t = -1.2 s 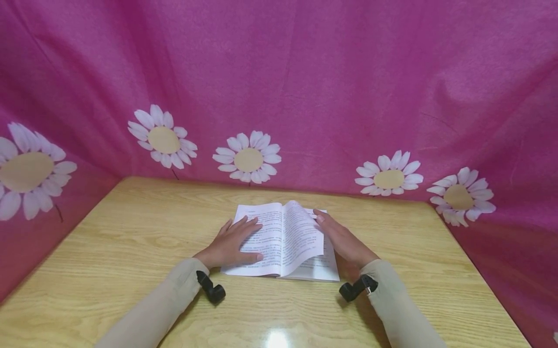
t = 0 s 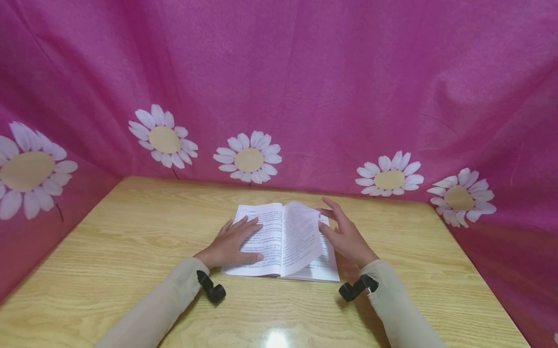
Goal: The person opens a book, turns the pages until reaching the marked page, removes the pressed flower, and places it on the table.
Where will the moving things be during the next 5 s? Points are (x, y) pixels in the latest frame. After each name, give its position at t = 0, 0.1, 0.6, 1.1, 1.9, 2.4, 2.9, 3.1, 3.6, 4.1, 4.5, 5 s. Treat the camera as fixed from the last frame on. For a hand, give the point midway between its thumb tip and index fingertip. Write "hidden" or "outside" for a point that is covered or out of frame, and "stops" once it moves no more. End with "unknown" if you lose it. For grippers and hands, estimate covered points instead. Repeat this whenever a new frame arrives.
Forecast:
right hand: (321, 208) (322, 208) (325, 206) (320, 210) (288, 234) (281, 239) (280, 240) (279, 241) (276, 245) (274, 246) stops

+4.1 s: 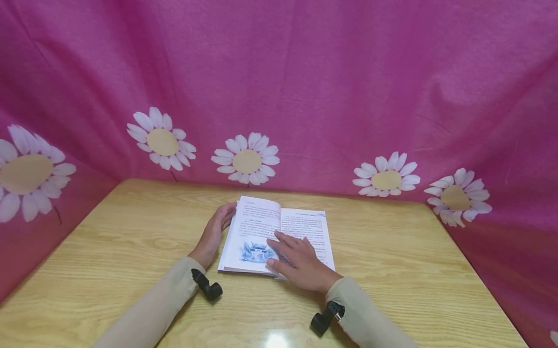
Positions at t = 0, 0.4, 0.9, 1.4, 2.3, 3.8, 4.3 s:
left hand: (237, 203) (241, 204) (257, 218) (265, 234) (266, 239) unknown
right hand: (272, 247) (271, 247) (270, 247) (270, 247) (289, 232) unknown

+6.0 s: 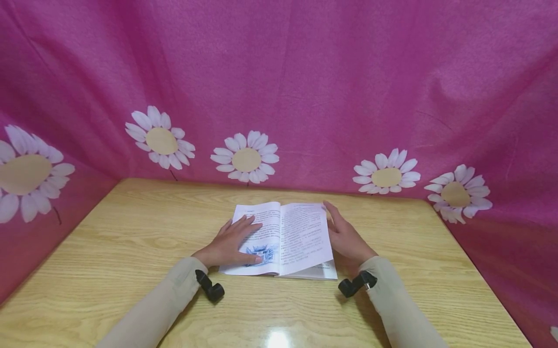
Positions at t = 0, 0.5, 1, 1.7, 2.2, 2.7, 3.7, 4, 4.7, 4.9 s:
right hand: (320, 211) (308, 219) (291, 230) (280, 235) (275, 242) (270, 243) (264, 247) (263, 245) (271, 239) (285, 231)

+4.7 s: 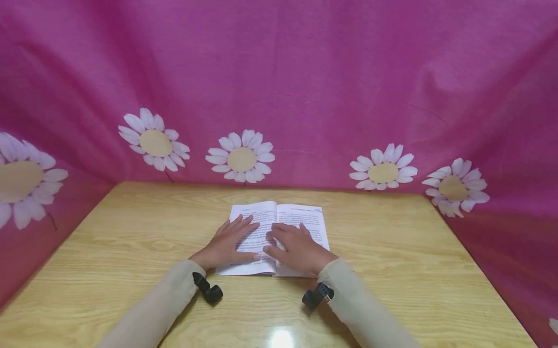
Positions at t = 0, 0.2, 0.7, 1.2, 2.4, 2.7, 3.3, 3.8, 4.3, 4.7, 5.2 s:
right hand: (270, 239) (283, 230) (304, 225) (308, 227) unknown

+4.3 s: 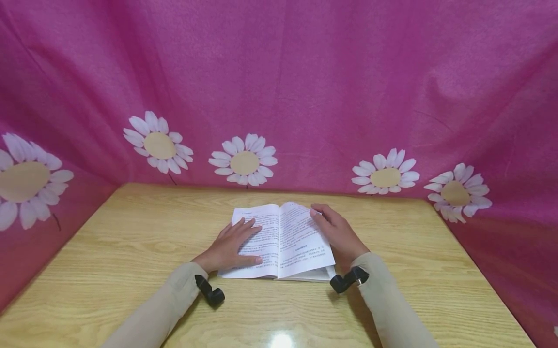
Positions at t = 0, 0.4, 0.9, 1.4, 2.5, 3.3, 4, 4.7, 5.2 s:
right hand: (313, 207) (317, 205) (318, 201) (294, 222) (276, 237) (271, 245) (271, 242) (299, 229) (306, 234)

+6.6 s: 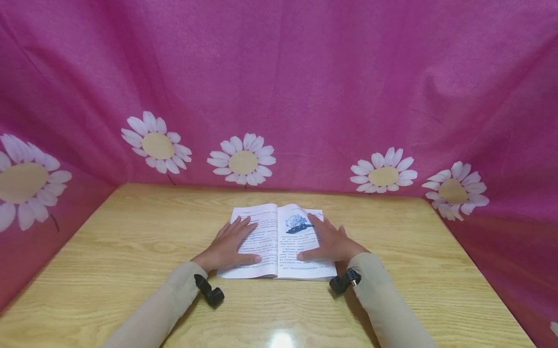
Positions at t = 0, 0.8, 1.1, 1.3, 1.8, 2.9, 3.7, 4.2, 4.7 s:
right hand: (306, 231) (307, 211) (309, 207) (311, 204) (316, 203) (295, 214) (282, 226) (277, 232) (274, 237)

